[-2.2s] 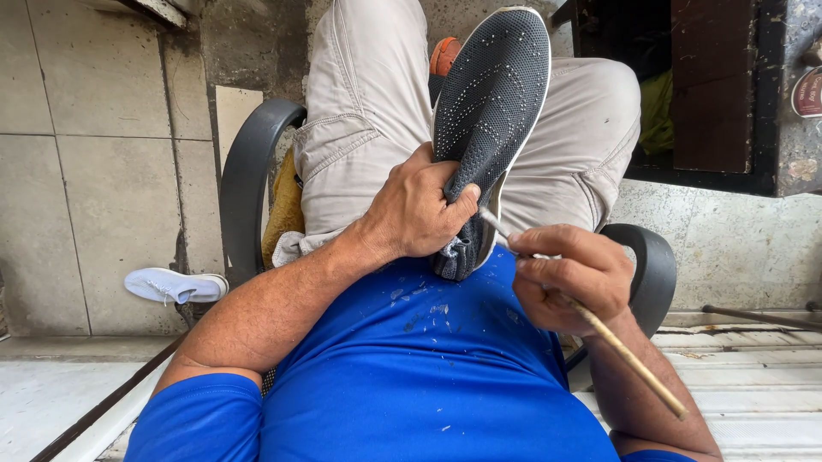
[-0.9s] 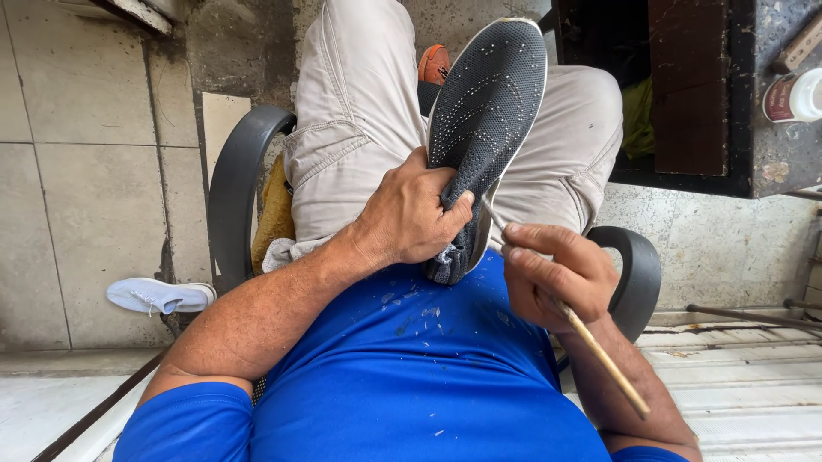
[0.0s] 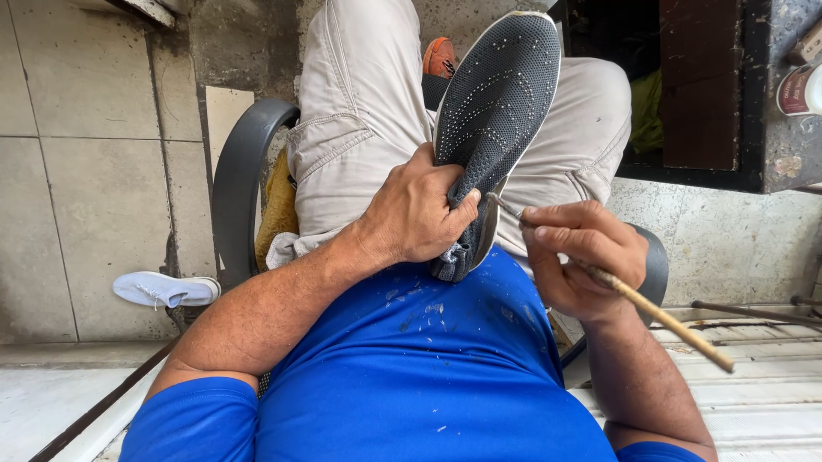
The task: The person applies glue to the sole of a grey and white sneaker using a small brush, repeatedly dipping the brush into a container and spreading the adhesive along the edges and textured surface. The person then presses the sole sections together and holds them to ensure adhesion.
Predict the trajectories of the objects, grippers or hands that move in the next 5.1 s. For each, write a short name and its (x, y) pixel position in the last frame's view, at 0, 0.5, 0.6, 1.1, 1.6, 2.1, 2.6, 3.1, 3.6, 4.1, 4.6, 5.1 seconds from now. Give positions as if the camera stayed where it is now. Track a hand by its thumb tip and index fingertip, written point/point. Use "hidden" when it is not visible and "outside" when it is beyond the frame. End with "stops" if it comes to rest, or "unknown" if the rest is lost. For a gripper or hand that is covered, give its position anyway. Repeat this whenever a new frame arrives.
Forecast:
grey knit sneaker with white sole: (491, 135) (494, 138) (495, 140) (528, 146) (516, 147) (502, 151) (488, 148) (496, 148) (502, 149) (508, 149) (506, 131) (541, 110)
small wooden-handled glue brush: (609, 281) (560, 292) (559, 291) (613, 270) (613, 280) (601, 267) (591, 273) (620, 245) (591, 258) outside outside outside
left hand: (482, 186)/(455, 200) (490, 186)/(460, 201) (489, 191)/(459, 204) (510, 204)/(479, 200) (505, 202)/(476, 196) (492, 207)/(467, 200) (494, 258)/(465, 214) (467, 224)/(455, 214) (468, 221)/(460, 212) (475, 220)/(462, 212) (475, 194)/(454, 190) (495, 162)/(489, 149)
right hand: (528, 225)/(531, 242) (519, 225)/(515, 235) (519, 225)/(514, 237) (524, 242)/(529, 251) (525, 247)/(522, 259) (505, 251)/(513, 260) (495, 259)/(505, 266) (510, 227)/(531, 232) (492, 255)/(505, 257) outside outside outside

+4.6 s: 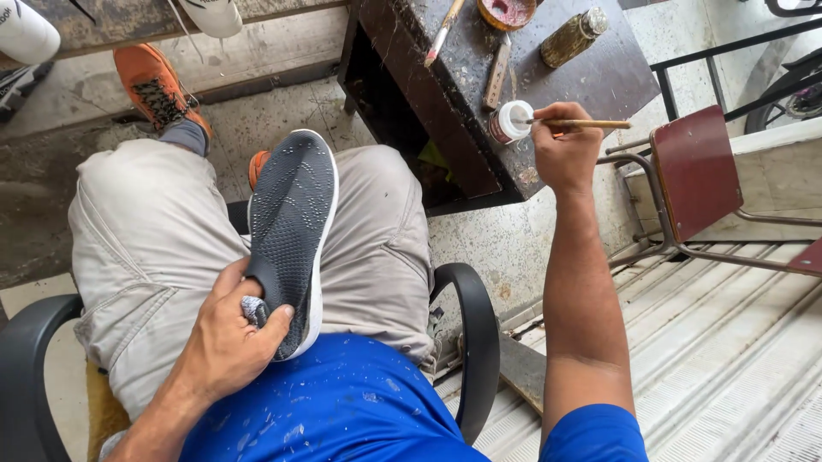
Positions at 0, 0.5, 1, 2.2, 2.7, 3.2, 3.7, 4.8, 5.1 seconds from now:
grey knit sneaker with white sole: (290, 244) (300, 222) (321, 218) (322, 235) (322, 232) (315, 233) (311, 228) (267, 209) (272, 209)
small wooden-handled glue brush: (573, 123) (591, 134) (456, 312) (414, 324) (413, 318) (388, 282) (404, 303) (347, 231) (348, 230)
left hand: (284, 310)/(265, 314) (279, 281)/(271, 270) (286, 278)/(293, 254) (291, 301)/(299, 270) (294, 303)/(300, 267) (291, 304)/(295, 279) (289, 297)/(288, 271) (282, 311)/(261, 293) (282, 330)/(264, 275)
right hand: (536, 120)/(536, 118) (565, 122)/(575, 127) (408, 332)/(412, 323) (337, 328)/(353, 328) (337, 333)/(350, 332) (321, 338)/(331, 320) (323, 332)/(332, 333) (336, 267)/(325, 224) (336, 259)/(322, 224)

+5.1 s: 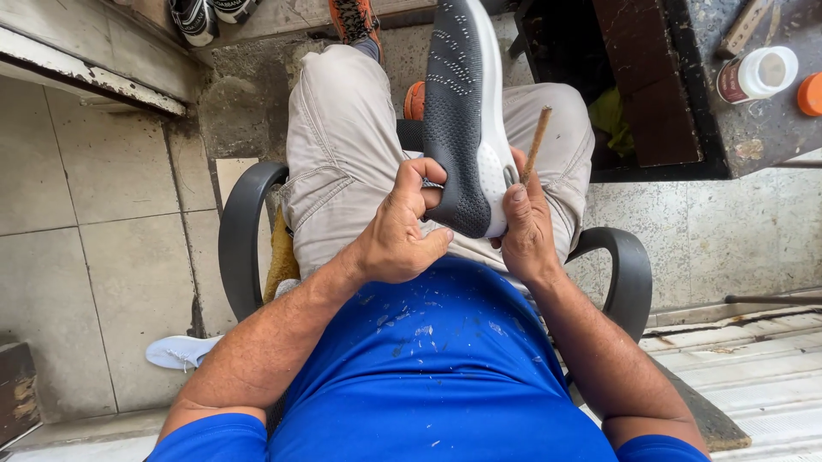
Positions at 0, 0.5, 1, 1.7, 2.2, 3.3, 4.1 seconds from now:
grey knit sneaker with white sole: (467, 118) (470, 118) (469, 123) (467, 119) (483, 110) (481, 122) (494, 141)
small wooden-handled glue brush: (532, 157) (532, 164) (519, 188) (531, 149) (549, 145) (529, 190) (561, 199)
left hand: (445, 235)/(444, 180) (455, 236)/(444, 169) (444, 216)/(429, 140) (467, 244)/(475, 124) (484, 219)/(473, 109) (440, 242)/(448, 85) (448, 298)/(471, 160)
right hand: (515, 182)/(503, 147) (512, 191)/(512, 150) (499, 205)/(510, 157) (516, 178)/(509, 146) (522, 177)/(522, 143) (512, 214)/(517, 155) (534, 229)/(535, 182)

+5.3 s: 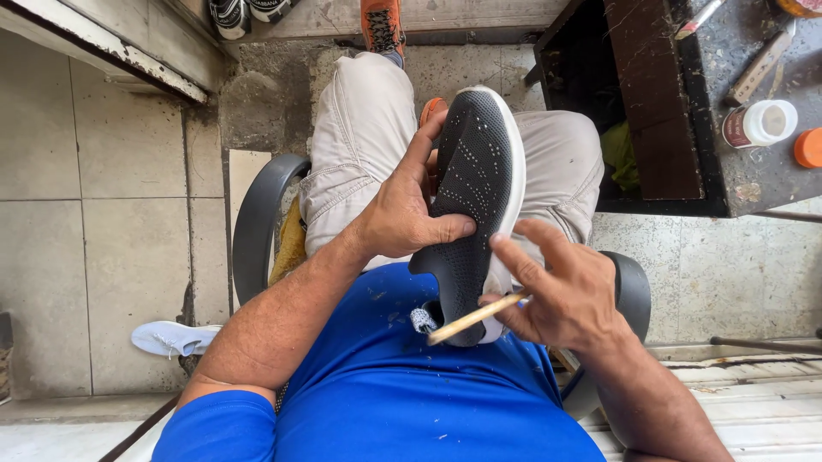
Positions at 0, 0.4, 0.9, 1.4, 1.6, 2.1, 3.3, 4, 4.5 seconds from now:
grey knit sneaker with white sole: (473, 216) (471, 225) (468, 238) (482, 247) (490, 246) (458, 192) (454, 260) (444, 255) (487, 235)
small wooden-handled glue brush: (482, 313) (569, 230) (484, 279) (493, 265) (510, 254) (560, 271) (572, 271) (541, 267) (554, 234)
left hand: (468, 226)/(448, 113) (479, 225)/(457, 115) (484, 193)/(474, 88) (515, 187)/(492, 161) (523, 187)/(501, 164) (418, 70)/(410, 72) (472, 271)/(485, 245) (500, 265)/(494, 249) (510, 286)/(516, 201)
right hand: (484, 297)/(496, 237) (509, 226)/(508, 193) (484, 241)/(493, 229) (515, 227)/(520, 223) (520, 227)/(522, 224) (514, 334)/(519, 215) (514, 322)/(502, 234) (501, 318)/(503, 235) (501, 286)/(517, 195)

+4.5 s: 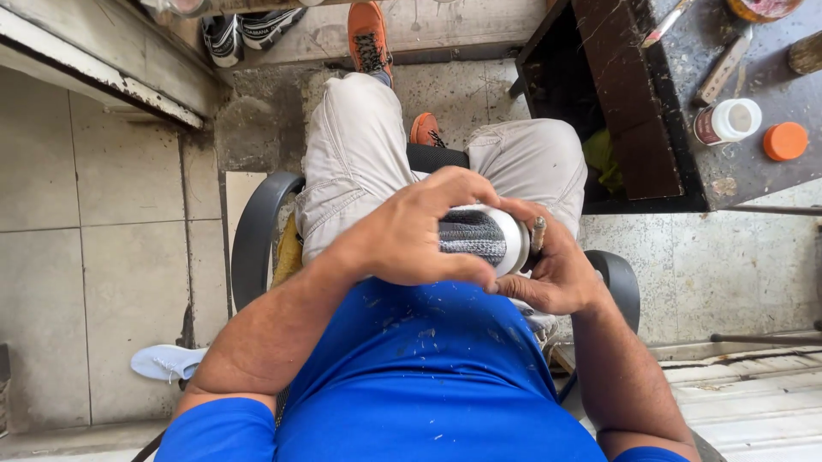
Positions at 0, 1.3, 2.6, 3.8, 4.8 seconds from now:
grey knit sneaker with white sole: (473, 239) (443, 208) (419, 230) (410, 239) (388, 237)
small wooden-handled glue brush: (537, 236) (521, 206) (647, 246) (543, 271) (494, 289)
left hand: (494, 285)/(497, 205) (479, 170)/(434, 111) (398, 259)/(422, 189) (368, 188)/(372, 178) (361, 202)/(342, 173)
right hand: (490, 288)/(499, 201) (463, 253)/(465, 208) (572, 208)/(568, 192) (486, 237)/(496, 233) (435, 284)/(464, 242)

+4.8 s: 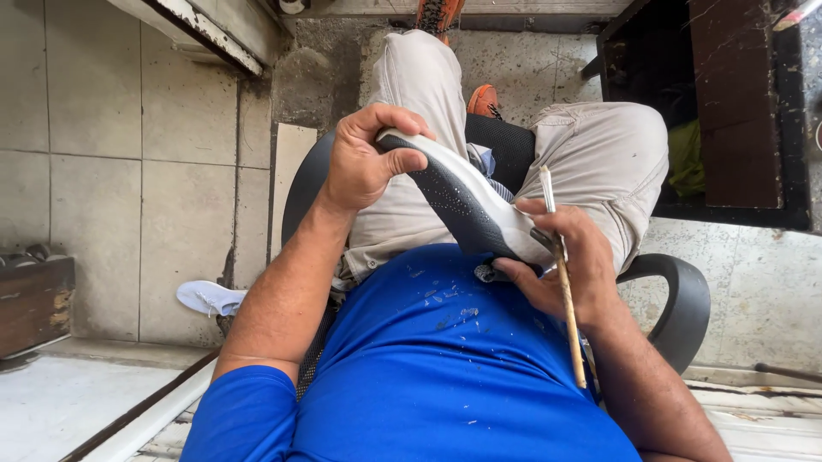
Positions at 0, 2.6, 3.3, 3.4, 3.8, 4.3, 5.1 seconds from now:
grey knit sneaker with white sole: (469, 203) (198, 264) (209, 242) stops
small wooden-handled glue brush: (563, 276) hidden (665, 120) (668, 121) (688, 89) (702, 91) (716, 132)
left hand: (431, 164)/(416, 131) (218, 267)/(219, 298) outside outside outside outside (612, 106)/(602, 89)

